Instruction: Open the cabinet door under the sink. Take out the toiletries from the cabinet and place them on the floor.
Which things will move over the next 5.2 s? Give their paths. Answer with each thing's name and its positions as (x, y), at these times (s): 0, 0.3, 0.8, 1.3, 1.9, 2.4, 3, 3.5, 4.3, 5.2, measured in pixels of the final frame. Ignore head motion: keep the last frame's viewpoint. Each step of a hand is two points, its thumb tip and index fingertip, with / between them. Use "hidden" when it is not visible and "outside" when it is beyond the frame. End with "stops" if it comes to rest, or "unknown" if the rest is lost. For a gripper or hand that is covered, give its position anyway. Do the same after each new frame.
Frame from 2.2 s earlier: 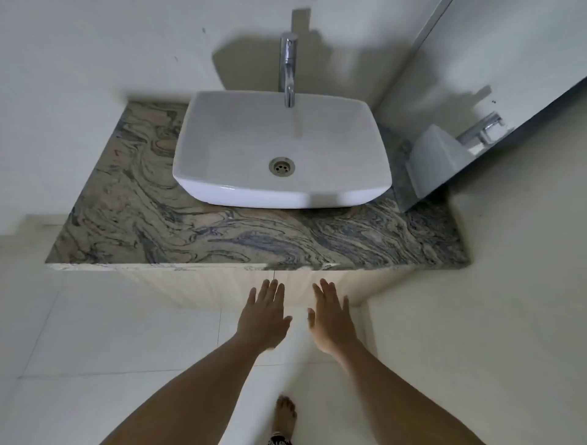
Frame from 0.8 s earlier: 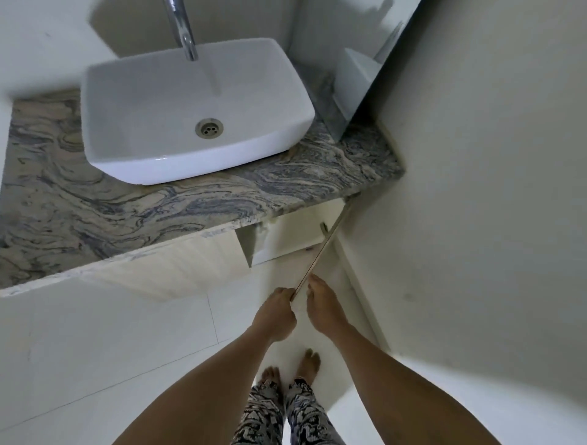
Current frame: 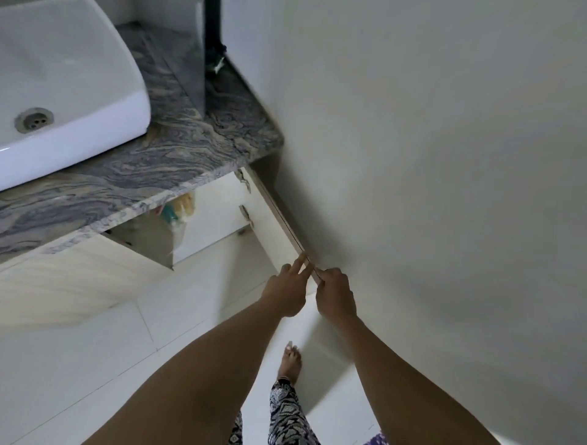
light wood cabinet door: (275, 225) (286, 222) (292, 226) stops
light wood cabinet door: (73, 284) (73, 284) (73, 284) (73, 284) (86, 291) (84, 316) (38, 341) (16, 358) (96, 336) (96, 336)
left hand: (294, 290)/(312, 259) (311, 278)/(327, 247) (225, 278)/(218, 248) (73, 292)/(49, 274) (60, 296)/(45, 257) (43, 378)/(38, 346) outside outside (19, 393)/outside (160, 268)/(145, 264)
right hand: (324, 280)/(315, 268) (339, 272)/(329, 252) (265, 257)/(260, 236) (107, 282)/(105, 260) (91, 274)/(79, 246) (95, 332)/(92, 346) outside outside (91, 331)/(84, 307) (185, 248)/(184, 239)

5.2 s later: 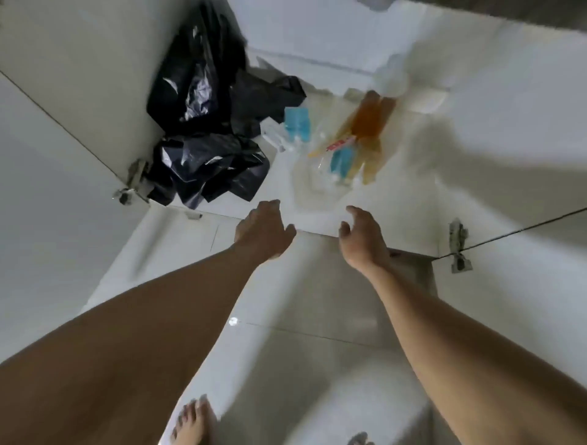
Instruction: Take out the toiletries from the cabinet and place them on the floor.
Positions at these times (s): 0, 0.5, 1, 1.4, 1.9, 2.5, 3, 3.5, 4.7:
clear plastic container: (316, 182) (313, 194) (329, 266) (346, 297) (353, 295) stops
orange toothbrush: (323, 150) (323, 150) (323, 150) (323, 150) (323, 150) (323, 150) (325, 154) (320, 155) (333, 224)
red and white toothpaste tube: (340, 143) (340, 143) (340, 143) (340, 143) (340, 143) (340, 143) (330, 146) (320, 149) (364, 234)
left hand: (291, 223)/(275, 200) (286, 189)/(285, 182) (312, 246)/(309, 246) (329, 296)/(325, 294) (341, 295)/(334, 281) (324, 205)/(311, 199) (309, 173)/(315, 161) (307, 168)/(306, 162) (317, 260)/(319, 253)
right hand: (345, 222)/(350, 208) (334, 198)/(331, 201) (353, 261)/(356, 259) (364, 311)/(364, 312) (373, 301)/(380, 291) (355, 220)/(352, 220) (326, 161)/(328, 156) (319, 157)/(319, 153) (342, 262)/(348, 247)

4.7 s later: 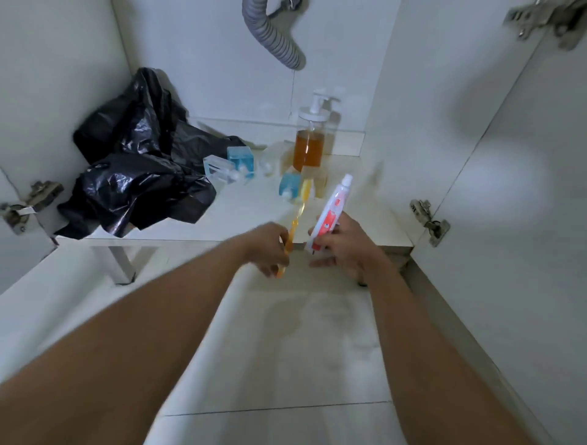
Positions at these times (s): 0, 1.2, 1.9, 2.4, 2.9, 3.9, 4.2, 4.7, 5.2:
orange toothbrush: (294, 227) (298, 346) stops
red and white toothpaste tube: (329, 216) (311, 350) stops
small blue pump bottle: (290, 186) (290, 186) (291, 185) (288, 187) (281, 203) (256, 308) (247, 306) stops
yellow square pump bottle: (316, 181) (316, 181) (308, 182) (309, 177) (304, 207) (282, 312) (277, 313) (282, 313) (282, 313)
left hand: (284, 262)/(286, 253) (297, 379)/(286, 360) (298, 204)/(286, 186) (295, 205)/(284, 197) (274, 189)/(276, 183) (255, 288)/(252, 279) (251, 287)/(243, 279) (265, 288)/(248, 272) (249, 200)/(237, 191)
right hand: (313, 244)/(316, 225) (318, 326)/(317, 334) (304, 192)/(317, 171) (300, 180)/(312, 170) (296, 212)/(312, 182) (279, 318)/(277, 281) (280, 317)/(271, 286) (275, 298)/(274, 272) (280, 206)/(279, 189)

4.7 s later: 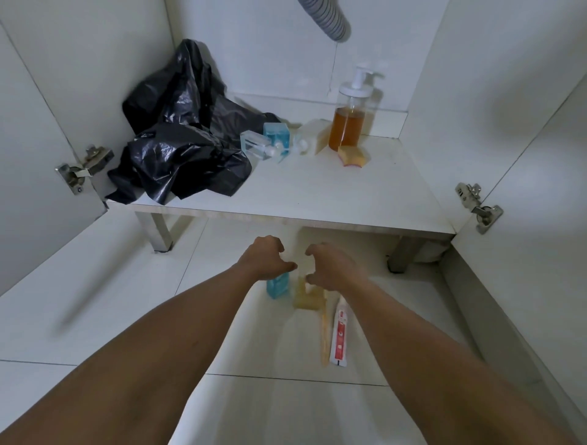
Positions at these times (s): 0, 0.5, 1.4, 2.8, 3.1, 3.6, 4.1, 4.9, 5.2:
cream white pump bottle: (313, 136) (313, 136) (313, 133) (307, 193) (288, 285) (278, 332) (274, 324) (279, 319) (279, 319)
pink and yellow sponge: (352, 157) (352, 157) (347, 153) (339, 184) (319, 266) (303, 333) (306, 320) stops
left hand: (297, 265)/(280, 248) (288, 175)/(276, 165) (307, 148)/(296, 139) (324, 152)/(326, 140) (315, 246)/(318, 237) (291, 314)/(292, 300) (288, 340)/(282, 266) (280, 222)/(263, 223) (284, 169)/(271, 162)
right hand: (307, 276)/(306, 250) (319, 183)/(318, 165) (322, 168)/(348, 144) (343, 161)/(349, 170) (328, 257)/(319, 251) (301, 329)/(306, 330) (302, 312)/(315, 309) (323, 247)/(326, 241) (301, 187)/(308, 176)

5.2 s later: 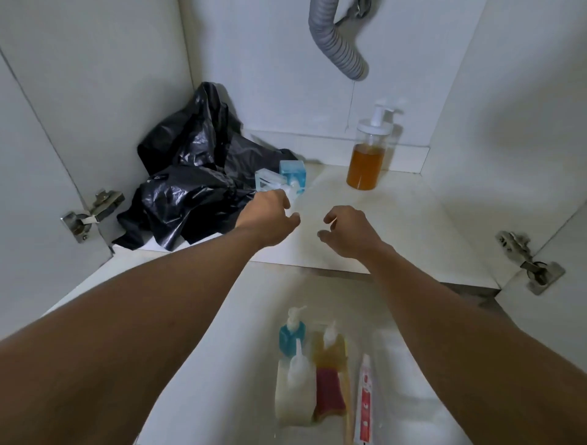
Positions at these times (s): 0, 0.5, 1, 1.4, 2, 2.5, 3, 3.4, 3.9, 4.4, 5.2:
clear empty pump bottle: (271, 182) (265, 176) (281, 184) (297, 191) (327, 204) (461, 353) outside outside (443, 443) stops
blue square pump bottle: (293, 175) (293, 175) (286, 177) (296, 185) (360, 230) (475, 401) outside outside outside stops
left hand: (299, 213)/(285, 205) (284, 201)/(285, 171) (272, 200)/(278, 182) (274, 206)/(283, 189) (338, 211)/(328, 190) (474, 362)/(456, 336) outside/(435, 433) outside/(432, 395) (392, 229)/(375, 222) (367, 195)/(345, 177) (360, 191)/(342, 167)
right hand: (317, 232)/(325, 219) (308, 197)/(303, 166) (289, 179)/(285, 165) (296, 186)/(301, 171) (348, 224)/(368, 203) (457, 392)/(469, 353) outside/(477, 434) outside/(474, 414) (411, 247)/(416, 240) (363, 190)/(378, 180) (360, 178)/(376, 174)

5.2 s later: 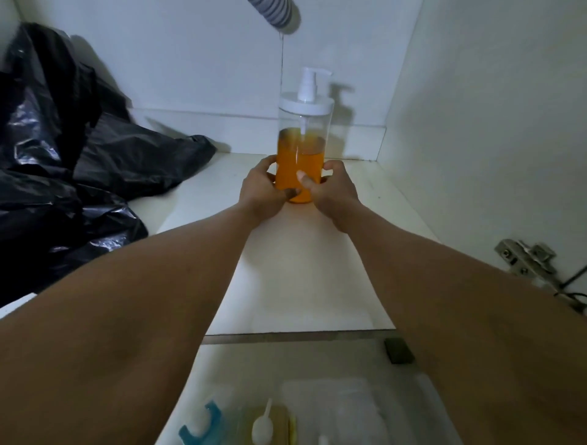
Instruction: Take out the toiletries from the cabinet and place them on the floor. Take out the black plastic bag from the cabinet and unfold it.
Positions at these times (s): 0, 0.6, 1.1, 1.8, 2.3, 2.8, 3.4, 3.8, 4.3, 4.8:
tall amber soap dispenser: (303, 150) (363, 196) outside (340, 393) (332, 393) (347, 406) (330, 433) (330, 433) hidden hidden
black plastic bag: (78, 161) (78, 161) (78, 161) (78, 161) (78, 161) (78, 161) (78, 161) (106, 177) (125, 181) (135, 201)
left hand: (302, 188)/(276, 156) (343, 265)/(311, 207) outside/(346, 383) (314, 431)/(299, 360) (311, 442)/(299, 388) outside/(320, 395) (157, 267)/(83, 277) outside (30, 203)/outside (27, 217)/(37, 212)
right hand: (300, 170)/(322, 163) (345, 228)/(398, 185) outside/(398, 410) outside/(341, 363) outside/(335, 356) outside/(356, 372) (328, 255)/(333, 255) (44, 187)/(77, 204) (28, 217)/(88, 157) (21, 238)/(57, 194)

